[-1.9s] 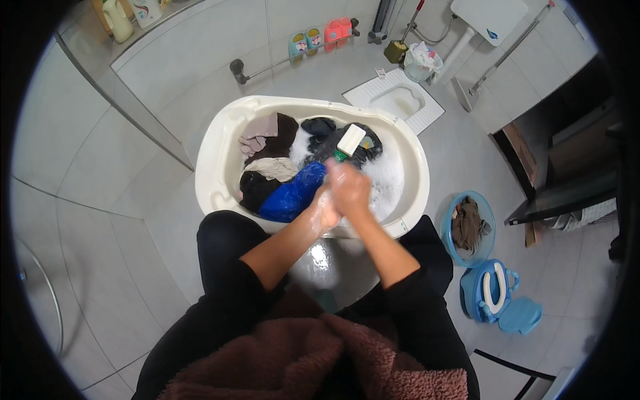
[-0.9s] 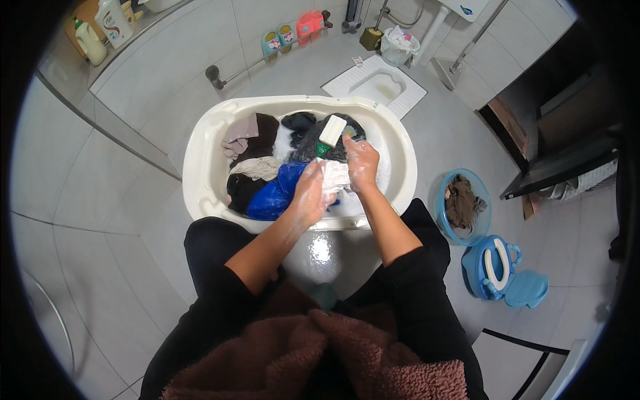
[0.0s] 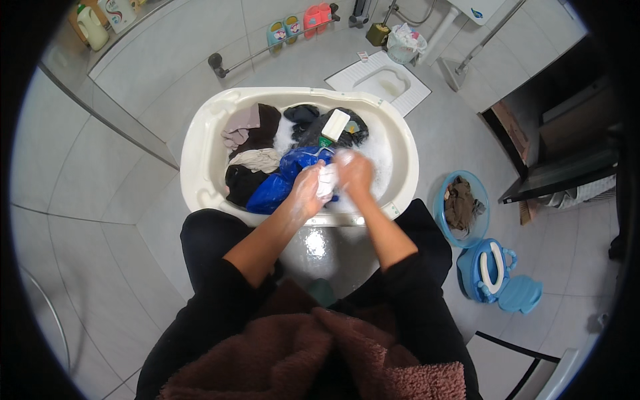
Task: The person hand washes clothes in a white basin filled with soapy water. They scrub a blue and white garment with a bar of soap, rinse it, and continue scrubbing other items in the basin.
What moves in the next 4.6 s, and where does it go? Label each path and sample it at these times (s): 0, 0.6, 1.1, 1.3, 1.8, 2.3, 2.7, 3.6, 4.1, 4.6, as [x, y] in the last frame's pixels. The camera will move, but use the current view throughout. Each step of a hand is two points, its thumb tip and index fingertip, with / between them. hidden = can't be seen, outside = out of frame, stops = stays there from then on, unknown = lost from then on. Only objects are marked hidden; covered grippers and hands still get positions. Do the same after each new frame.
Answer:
blue and white garment: [293, 178] [292, 177] [292, 168] [316, 177] [298, 184] [318, 174] [311, 162] [279, 156] [279, 155] [317, 155]
left hand: [322, 158]/[333, 166] [321, 157]/[331, 165] [321, 158]/[333, 167] [310, 150]/[324, 151] [319, 157]/[332, 164] [312, 144]/[326, 146] [298, 120]/[309, 117] [318, 115]/[324, 130] [319, 119]/[328, 131] [294, 111]/[312, 108]
right hand: [326, 165]/[334, 168] [329, 151]/[335, 153] [320, 159]/[328, 155] [359, 132]/[350, 139] [330, 146]/[335, 150] [346, 136]/[337, 144] [346, 142]/[348, 129] [302, 142]/[317, 145] [300, 147]/[314, 146] [346, 111]/[345, 117]

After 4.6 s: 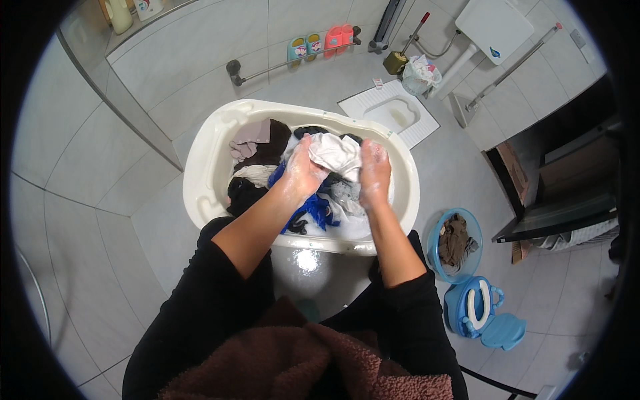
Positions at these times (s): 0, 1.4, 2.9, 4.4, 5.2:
blue and white garment: [324, 183] [296, 174] [327, 189] [307, 171] [315, 185]
left hand: [307, 135]/[325, 135] [320, 153]/[335, 156] [316, 144]/[334, 146] [303, 144]/[322, 157] [347, 170]/[362, 172]
right hand: [360, 144]/[357, 150] [300, 178]/[318, 181] [350, 149]/[356, 151] [302, 202]/[310, 199] [378, 137]/[373, 146]

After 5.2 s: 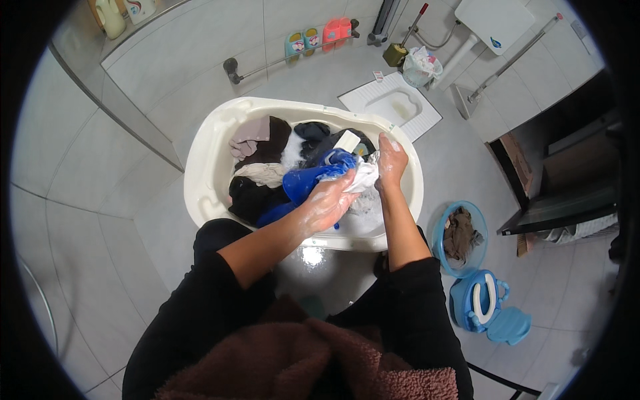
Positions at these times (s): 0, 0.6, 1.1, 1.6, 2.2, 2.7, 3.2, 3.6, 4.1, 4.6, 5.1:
blue and white garment: [316, 182] [324, 176] [303, 171] [305, 166] [291, 164] [290, 175] [292, 178] [330, 183] [330, 191] [328, 191] [304, 190]
left hand: [348, 167]/[364, 168] [341, 165]/[347, 173] [328, 162]/[337, 172] [329, 168]/[338, 166] [318, 148]/[334, 156] [315, 152]/[328, 161] [310, 145]/[325, 146] [315, 145]/[334, 144] [328, 154]/[345, 155] [327, 162]/[345, 161] [332, 164]/[347, 167]
right hand: [379, 131]/[374, 141] [370, 133]/[375, 137] [311, 185]/[317, 177] [315, 170]/[324, 174] [311, 172]/[323, 172] [303, 177]/[312, 175] [311, 169]/[324, 173] [364, 137]/[356, 154] [356, 141]/[355, 155] [357, 141]/[354, 152] [345, 150]/[354, 156]

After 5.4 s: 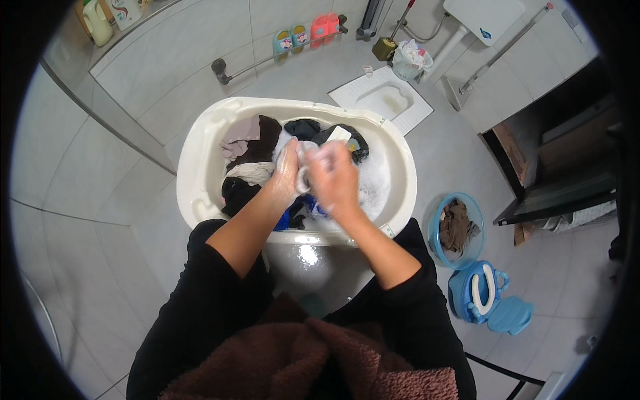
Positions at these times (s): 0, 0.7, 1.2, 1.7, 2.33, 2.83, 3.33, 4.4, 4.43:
blue and white garment: [302, 190] [326, 180] [326, 176] [300, 188] [315, 188] [327, 178] [328, 207] [289, 208] [288, 208]
left hand: [301, 141]/[322, 147] [328, 144]/[336, 138] [333, 160]/[336, 141] [326, 162]/[339, 163] [306, 144]/[326, 148] [317, 142]/[339, 142] [322, 190]/[303, 144] [308, 225]/[315, 200] [307, 226]/[313, 200]
right hand: [312, 157]/[323, 159] [363, 135]/[357, 141] [358, 138]/[359, 142] [354, 135]/[353, 147] [331, 152]/[337, 161] [360, 138]/[347, 143] [366, 135]/[354, 132] [321, 203]/[334, 195] [317, 205]/[327, 198]

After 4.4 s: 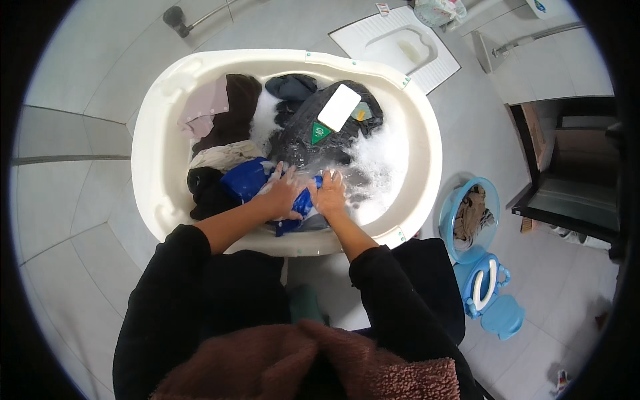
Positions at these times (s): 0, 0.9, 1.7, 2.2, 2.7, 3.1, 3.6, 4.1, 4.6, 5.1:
blue and white garment: [275, 190] [265, 192] [270, 186] [284, 196] [282, 196] [290, 202] [295, 184] [302, 188] [286, 190] [296, 187]
left hand: [298, 215]/[305, 180] [298, 212]/[309, 188] [297, 229]/[301, 206] [280, 215]/[298, 176] [285, 205]/[285, 172] [286, 202]/[282, 180] [299, 218]/[302, 186] [296, 222]/[296, 190] [244, 168]/[239, 149] [273, 221]/[279, 194]
right hand: [311, 183]/[325, 171] [304, 186]/[309, 187] [264, 196]/[273, 197] [337, 186]/[353, 179] [271, 197]/[278, 201] [314, 177]/[323, 178] [291, 200]/[295, 198] [304, 185]/[315, 187] [360, 184]/[358, 181] [270, 174]/[277, 163]

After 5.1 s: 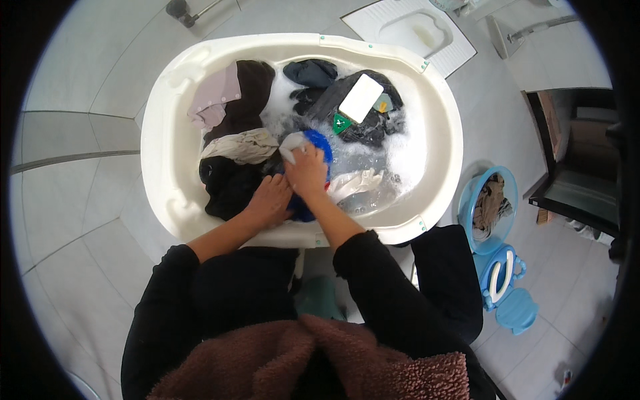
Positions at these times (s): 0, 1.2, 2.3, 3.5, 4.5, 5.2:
blue and white garment: [314, 175] [293, 160] [286, 177] stops
left hand: [290, 211]/[296, 183] [219, 187]/[238, 158] [278, 184]/[284, 174] [265, 190]/[262, 166] [265, 188]/[269, 169] [263, 188]/[270, 169]
right hand: [287, 163]/[293, 151] [391, 157]/[398, 162] [344, 173]/[352, 178] [369, 162]/[379, 173] [353, 169]/[365, 175] [317, 167]/[329, 166]

